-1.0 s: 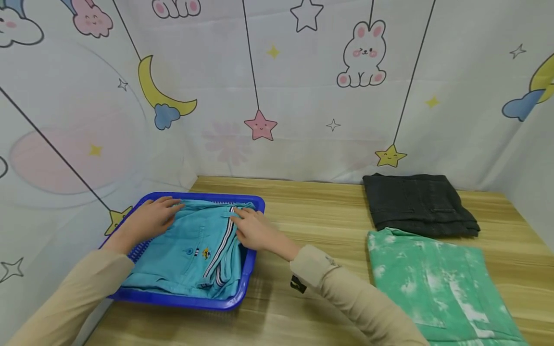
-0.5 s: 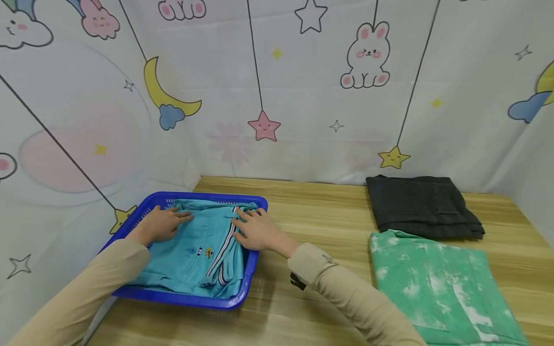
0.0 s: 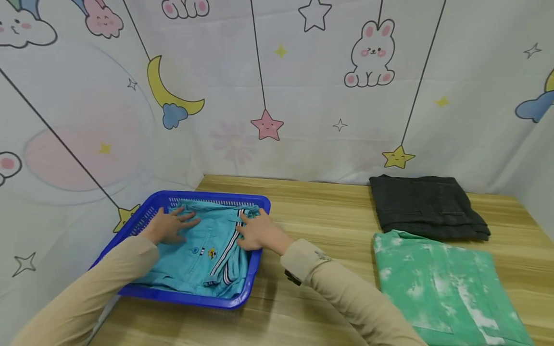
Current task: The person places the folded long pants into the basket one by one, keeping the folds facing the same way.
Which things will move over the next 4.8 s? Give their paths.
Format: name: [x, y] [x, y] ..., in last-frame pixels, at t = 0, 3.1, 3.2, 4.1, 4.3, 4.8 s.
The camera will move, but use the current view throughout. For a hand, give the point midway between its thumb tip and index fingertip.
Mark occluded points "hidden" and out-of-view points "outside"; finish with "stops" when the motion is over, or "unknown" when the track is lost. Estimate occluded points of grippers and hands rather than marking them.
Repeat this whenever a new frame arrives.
right hand: [231, 232] [227, 277] [227, 274] [238, 257] [244, 252] [263, 245]

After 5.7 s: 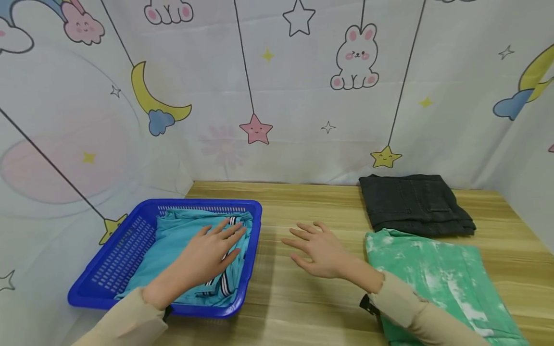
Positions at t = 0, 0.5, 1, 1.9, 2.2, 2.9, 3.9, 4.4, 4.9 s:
left hand: [240, 240] [257, 235] [278, 228] [294, 211] [300, 209] [315, 208] [338, 214] [336, 224] [334, 230]
right hand: [281, 246] [296, 242] [307, 238] [327, 229] [332, 227] [346, 222] [360, 230] [371, 234] [375, 238]

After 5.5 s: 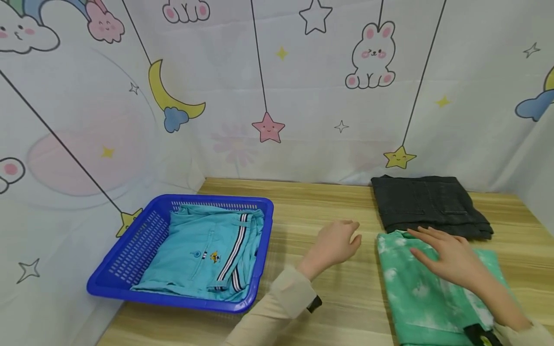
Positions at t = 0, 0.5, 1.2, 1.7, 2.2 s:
left hand: [354, 230] [360, 232] [360, 243] [365, 252] [364, 258]
right hand: [401, 240] [412, 246] [432, 255] [447, 260] [458, 261]

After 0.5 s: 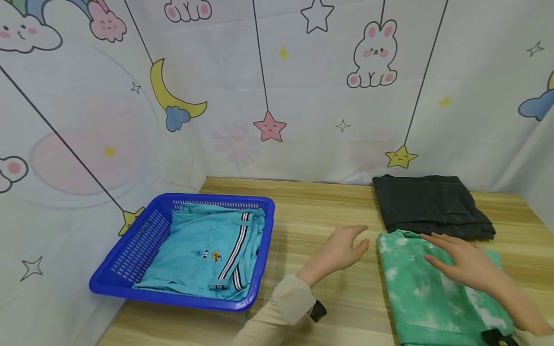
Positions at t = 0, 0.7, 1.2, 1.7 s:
left hand: [362, 231] [361, 243] [366, 252] [365, 258]
right hand: [413, 245] [434, 255] [448, 260] [460, 261]

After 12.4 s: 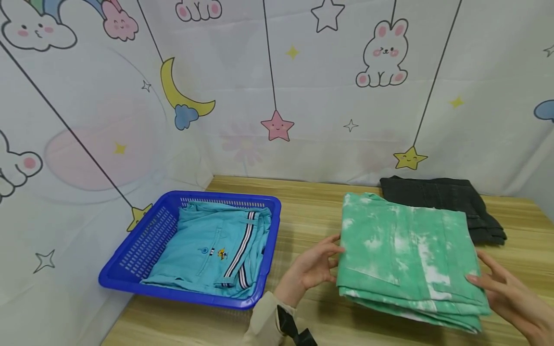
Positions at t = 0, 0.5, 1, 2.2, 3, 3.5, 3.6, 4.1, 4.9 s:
folded green and white tie-dye pants: [409, 254] [407, 249] [403, 247] [386, 242] [371, 243] [363, 240] [360, 239] [349, 237] [333, 234]
left hand: [338, 239] [335, 240] [333, 242] [320, 240] [308, 240] [299, 238] [297, 237] [289, 236] [273, 235]

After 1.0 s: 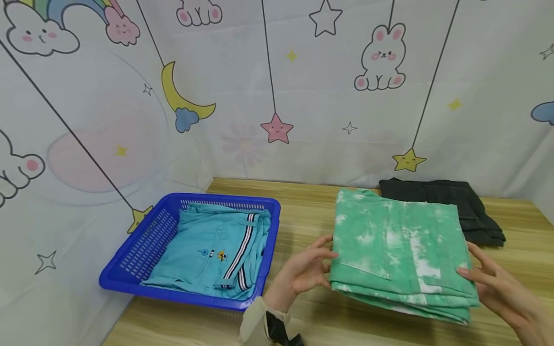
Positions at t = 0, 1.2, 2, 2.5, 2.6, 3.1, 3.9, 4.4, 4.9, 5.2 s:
folded green and white tie-dye pants: [401, 248] [384, 244] [370, 245] [361, 241] [359, 240] [348, 239] [332, 235] [324, 235] [314, 237] [307, 238]
left hand: [332, 243] [319, 241] [307, 242] [298, 239] [296, 238] [288, 237] [272, 236] [262, 235] [254, 237] [249, 237]

